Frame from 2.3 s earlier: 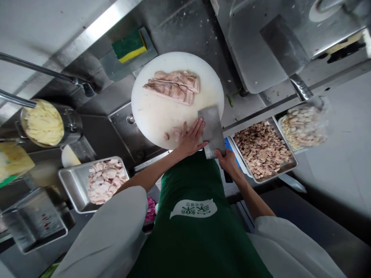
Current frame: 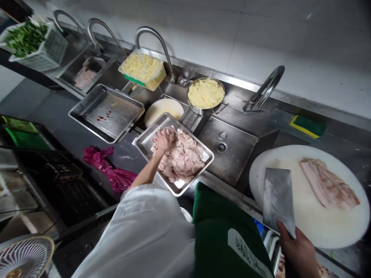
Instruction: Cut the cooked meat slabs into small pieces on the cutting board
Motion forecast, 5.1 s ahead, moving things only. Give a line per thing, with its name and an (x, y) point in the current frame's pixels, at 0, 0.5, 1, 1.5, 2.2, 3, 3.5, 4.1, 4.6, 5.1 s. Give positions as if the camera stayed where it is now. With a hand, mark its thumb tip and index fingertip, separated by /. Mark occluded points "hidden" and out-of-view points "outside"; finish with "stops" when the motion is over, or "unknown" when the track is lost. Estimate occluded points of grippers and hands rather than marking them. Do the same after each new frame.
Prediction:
steel cleaver: (279, 200) (288, 204) (315, 228) (337, 253) (338, 239) (340, 230) (339, 221) (332, 212) (335, 230) (334, 214)
cooked meat slab: (322, 187) (322, 187) (322, 187) (322, 185) (302, 191) (300, 190) (306, 203) (313, 204) (306, 202) (302, 201)
left hand: (175, 137)/(168, 132) (179, 152)/(176, 145) unknown
right hand: (278, 223)/(281, 229) (289, 228)/(296, 239) (333, 263)/(326, 260) outside (356, 274)/(347, 275) (355, 267)/(347, 265) (350, 258)/(339, 253) (346, 250)/(340, 250) outside/(351, 276) (364, 263)/(354, 262)

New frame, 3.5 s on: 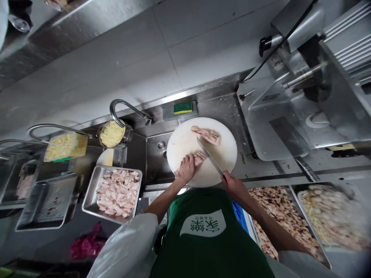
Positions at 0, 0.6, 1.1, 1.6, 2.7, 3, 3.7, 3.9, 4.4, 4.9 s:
steel cleaver: (211, 158) (207, 155) (212, 165) (204, 157) (194, 145) (207, 161) (205, 160) (200, 155) (206, 162) (195, 151)
left hand: (202, 164)/(195, 156) (201, 159)/(203, 159) stops
right hand: (222, 178)/(222, 178) (219, 174)/(222, 175) (227, 186)/(229, 188) (221, 176)/(224, 178) (207, 160)/(210, 162) (222, 181)/(225, 184) (224, 182)/(227, 185) (215, 171)/(217, 173) (225, 183)/(229, 188) (212, 167)/(215, 169)

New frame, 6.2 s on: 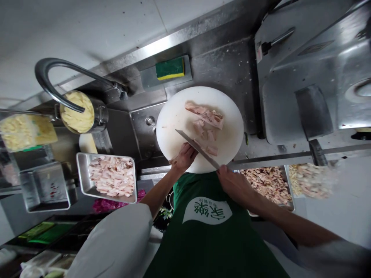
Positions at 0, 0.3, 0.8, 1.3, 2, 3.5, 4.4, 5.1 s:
steel cleaver: (198, 149) (202, 151) (203, 154) (185, 136) (201, 152) (184, 137) (193, 147) (195, 150)
right hand: (221, 176)/(224, 177) (218, 172)/(221, 173) (222, 178)/(225, 181) (209, 161)/(210, 160) (218, 175)/(221, 178) (206, 160)/(209, 160) (212, 169)/(214, 169) (218, 178)/(221, 180)

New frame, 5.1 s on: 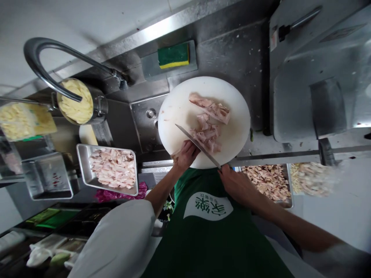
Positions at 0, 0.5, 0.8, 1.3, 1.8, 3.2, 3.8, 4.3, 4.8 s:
steel cleaver: (198, 145) (185, 125) (202, 152) (185, 133) (191, 143) (195, 146) (204, 156) (191, 139) (200, 152)
right hand: (221, 175)/(224, 177) (203, 148)/(205, 142) (219, 176)/(222, 179) (208, 158)/(209, 156) (214, 171)/(217, 171) (216, 174)/(219, 175) (220, 181)/(223, 184) (211, 163)/(212, 162) (217, 178)/(220, 180)

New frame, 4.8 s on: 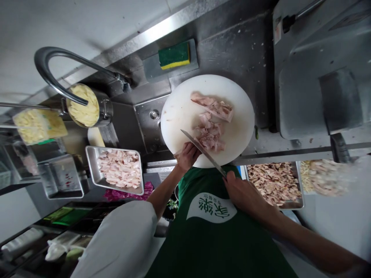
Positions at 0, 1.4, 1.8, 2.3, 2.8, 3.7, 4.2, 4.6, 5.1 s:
steel cleaver: (203, 151) (185, 133) (188, 140) (203, 154) (180, 126) (202, 154) (180, 126) (191, 145) (196, 148)
right hand: (220, 176)/(224, 178) (208, 158)/(210, 158) (211, 161)/(214, 161) (219, 177)/(222, 181) (204, 151)/(206, 150) (218, 178)/(221, 182) (202, 151)/(204, 149) (212, 172)/(216, 174) (218, 180)/(221, 183)

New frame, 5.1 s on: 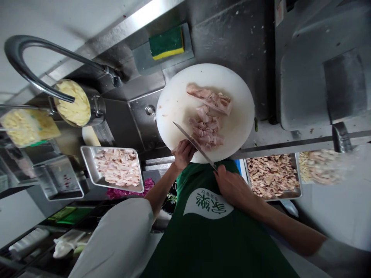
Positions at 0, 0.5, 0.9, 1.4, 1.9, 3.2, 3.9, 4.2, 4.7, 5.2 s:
steel cleaver: (195, 144) (177, 121) (192, 143) (195, 145) (182, 124) (183, 136) (188, 139) (181, 119) (216, 114) (248, 130)
left hand: (196, 148)/(196, 144) (194, 146)/(194, 142) (194, 146)/(194, 143) (195, 147)/(195, 143) (192, 146)/(193, 144) (192, 146)/(193, 143) (193, 146)/(193, 144) (194, 149)/(191, 142) (186, 137)/(185, 130) unknown
right hand: (218, 176)/(221, 179) (197, 144)/(201, 142) (215, 174)/(219, 177) (213, 171)/(216, 174) (204, 150)/(207, 149) (206, 161)/(210, 160) (207, 163)/(209, 161) (199, 137)/(201, 135) (232, 152)/(233, 152) (252, 168)/(252, 170)

